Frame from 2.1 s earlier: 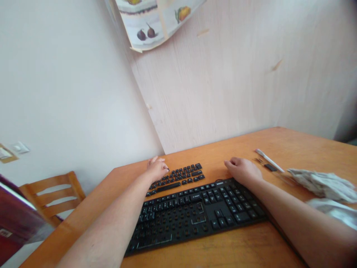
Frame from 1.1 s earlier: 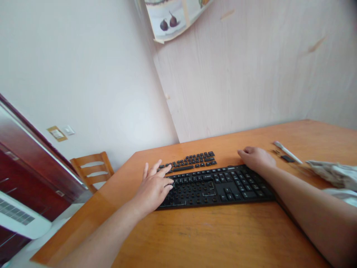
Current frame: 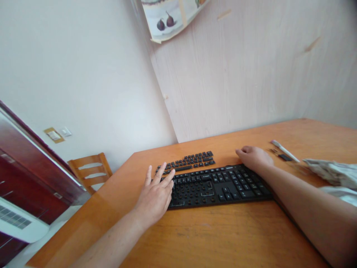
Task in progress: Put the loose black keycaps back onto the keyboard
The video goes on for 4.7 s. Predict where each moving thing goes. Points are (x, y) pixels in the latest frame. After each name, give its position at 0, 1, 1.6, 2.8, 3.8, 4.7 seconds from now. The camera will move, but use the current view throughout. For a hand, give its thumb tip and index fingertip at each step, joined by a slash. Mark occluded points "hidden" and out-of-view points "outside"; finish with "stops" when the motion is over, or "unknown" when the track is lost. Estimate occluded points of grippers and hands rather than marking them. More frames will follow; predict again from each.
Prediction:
small black keycap: hidden hidden hidden hidden (185, 155) (179, 161)
left hand: (171, 192)/(176, 186) (163, 195)/(174, 189) (162, 196)/(172, 191) (181, 156)/(185, 157) (185, 157)/(185, 156) (178, 164)/(179, 163)

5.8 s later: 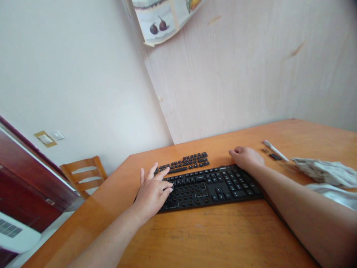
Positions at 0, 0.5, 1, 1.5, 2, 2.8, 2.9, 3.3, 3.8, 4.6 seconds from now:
left hand: (170, 189)/(173, 189) (168, 193)/(175, 187) (169, 197)/(175, 189) (167, 196)/(174, 187) (170, 195)/(174, 190) (171, 189)/(172, 195) (170, 190)/(173, 194) (164, 189)/(171, 187) (165, 193)/(173, 192) (167, 195)/(174, 193)

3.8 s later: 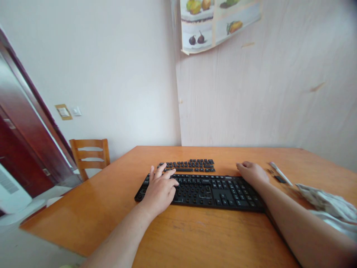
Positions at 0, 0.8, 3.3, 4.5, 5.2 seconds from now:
left hand: (171, 186)/(178, 187) (173, 188)/(179, 188) (180, 191)/(181, 191) (172, 182)/(176, 184) (166, 173)/(170, 173)

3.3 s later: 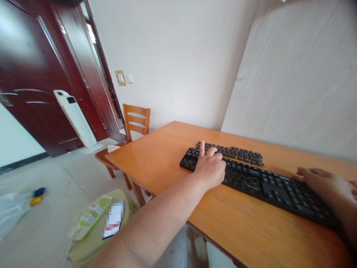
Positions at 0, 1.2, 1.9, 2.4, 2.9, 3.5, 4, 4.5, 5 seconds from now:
left hand: (223, 169)/(222, 170) (216, 159)/(218, 162) (210, 150)/(213, 151) (221, 142)/(221, 142) (227, 143)/(227, 143) (231, 146)/(230, 145) stops

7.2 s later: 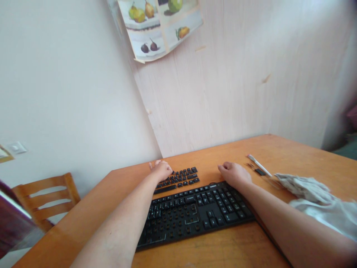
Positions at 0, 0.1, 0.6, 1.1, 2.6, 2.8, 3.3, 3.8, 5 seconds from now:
small black keycap: (173, 172) (173, 172) (174, 172) (174, 171) (173, 170) (172, 170) (164, 191) (163, 210) (164, 212)
left hand: (170, 172)/(170, 175) (170, 171)/(171, 175) (172, 172)/(174, 170) (173, 171)/(174, 172) (173, 173)/(173, 173) (172, 172)/(172, 172) (162, 195)/(163, 192) (161, 215)/(162, 212) (162, 216)/(164, 214)

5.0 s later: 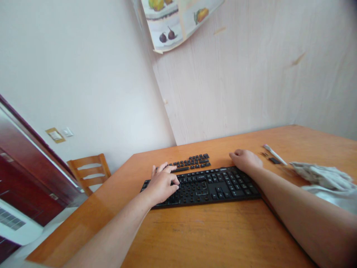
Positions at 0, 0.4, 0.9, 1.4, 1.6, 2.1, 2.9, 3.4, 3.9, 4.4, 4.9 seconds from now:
small black keycap: hidden hidden hidden hidden hidden (190, 157) (190, 155) (185, 157) (182, 180) (183, 184) (183, 184)
left hand: (176, 188)/(178, 187) (173, 185)/(176, 186) (174, 181)/(177, 182) (184, 159)/(185, 158) (187, 158)/(188, 157) (189, 158)/(190, 157) (190, 157)/(190, 158) (186, 160)/(185, 159) (180, 182)/(181, 181) (181, 187)/(182, 186) (181, 185)/(184, 186)

